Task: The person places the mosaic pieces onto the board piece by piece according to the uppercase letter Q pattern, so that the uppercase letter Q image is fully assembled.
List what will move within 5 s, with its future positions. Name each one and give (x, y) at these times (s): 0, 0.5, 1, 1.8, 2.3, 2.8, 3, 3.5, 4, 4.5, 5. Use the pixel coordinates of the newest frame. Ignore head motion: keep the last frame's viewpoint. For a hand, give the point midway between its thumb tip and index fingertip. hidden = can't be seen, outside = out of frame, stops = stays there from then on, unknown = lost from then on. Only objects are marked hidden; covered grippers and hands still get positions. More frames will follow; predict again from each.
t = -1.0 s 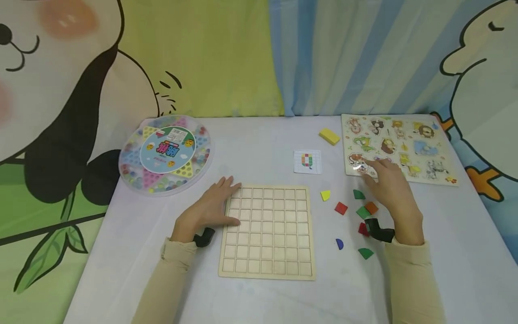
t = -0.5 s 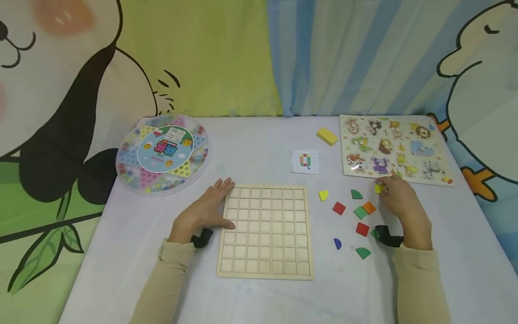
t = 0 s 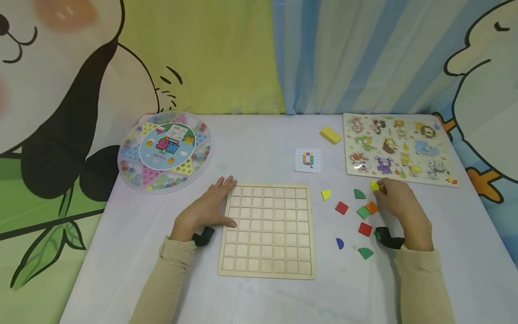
yellow quarter-circle piece: (375, 185) (374, 185) (372, 184) (369, 185) (337, 180) (265, 196) (258, 198) stops
right hand: (376, 191) (372, 188) (369, 189) (371, 192) (338, 187) (267, 200) (259, 202) (258, 204) (253, 205) (254, 205) (299, 196)

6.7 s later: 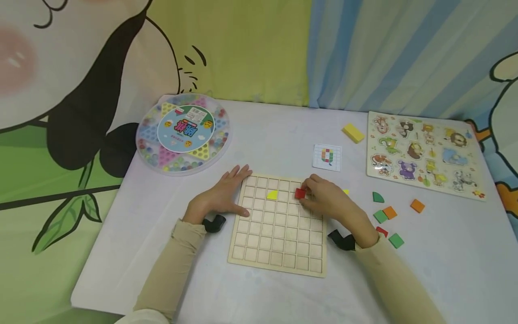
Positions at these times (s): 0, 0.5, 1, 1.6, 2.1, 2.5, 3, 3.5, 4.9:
red square piece: (299, 193) (284, 194) stops
yellow quarter-circle piece: (346, 192) (346, 192) (346, 192) (346, 192) (343, 193) (343, 193) (342, 192) (321, 192) (291, 196)
right hand: (301, 198) (284, 198) (282, 198) (291, 194) (338, 194) (343, 198) (342, 196) (321, 195) (290, 198)

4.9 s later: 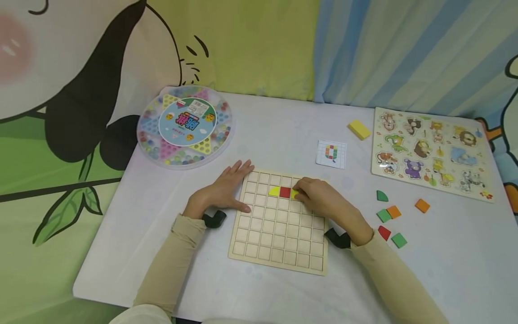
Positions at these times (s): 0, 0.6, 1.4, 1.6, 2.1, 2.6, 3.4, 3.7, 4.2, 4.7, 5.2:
orange square piece: (422, 205) (422, 205) (423, 204) (423, 205) (423, 203) (382, 192) (285, 199) (272, 201) stops
right hand: (293, 195) (305, 193) (419, 206) (424, 209) (423, 208) (382, 198) (283, 202) (270, 205) (271, 205) (280, 207) (334, 202)

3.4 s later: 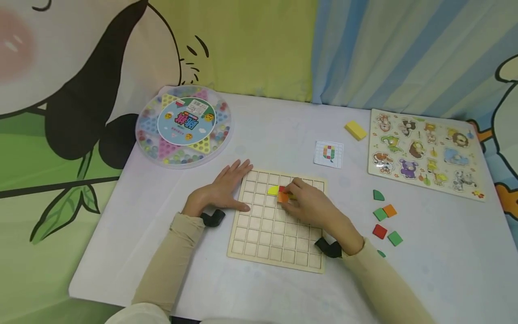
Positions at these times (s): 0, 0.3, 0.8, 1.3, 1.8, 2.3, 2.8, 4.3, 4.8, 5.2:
orange square piece: (283, 197) (271, 200) stops
orange square piece: (389, 211) (389, 211) (389, 211) (389, 211) (389, 211) (391, 209) (391, 206) (278, 213) (269, 211) (269, 211)
right hand: (282, 201) (269, 204) (269, 204) (279, 205) (332, 201) (390, 212) (393, 212) (280, 217) (270, 215) (271, 215)

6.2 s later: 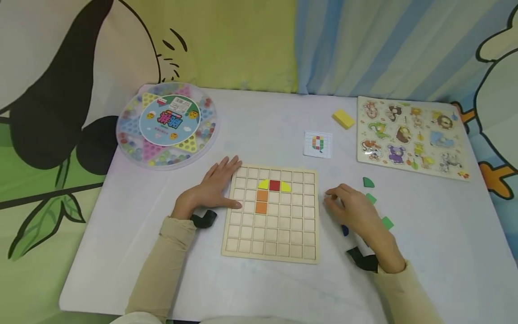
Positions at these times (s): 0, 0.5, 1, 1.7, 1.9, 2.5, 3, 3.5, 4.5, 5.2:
green quarter-circle piece: (368, 183) (368, 183) (368, 183) (364, 185) (357, 187) (354, 192) (346, 194) (306, 202) (260, 219) (259, 221)
right hand: (325, 200) (369, 218) (371, 192) (363, 190) (358, 193) (355, 198) (346, 199) (306, 207) (259, 225) (257, 223)

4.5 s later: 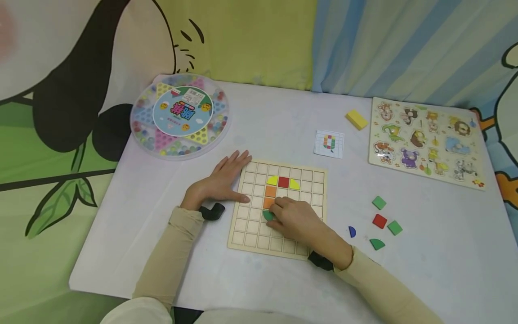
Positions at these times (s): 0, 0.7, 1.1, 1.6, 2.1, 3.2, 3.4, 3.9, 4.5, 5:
green square piece: (379, 202) (379, 202) (379, 202) (379, 202) (379, 202) (375, 198) (365, 197) (328, 195) (296, 195) (293, 195)
right hand: (267, 221) (265, 219) (266, 220) (282, 214) (338, 200) (374, 204) (364, 202) (327, 199) (293, 199) (291, 198)

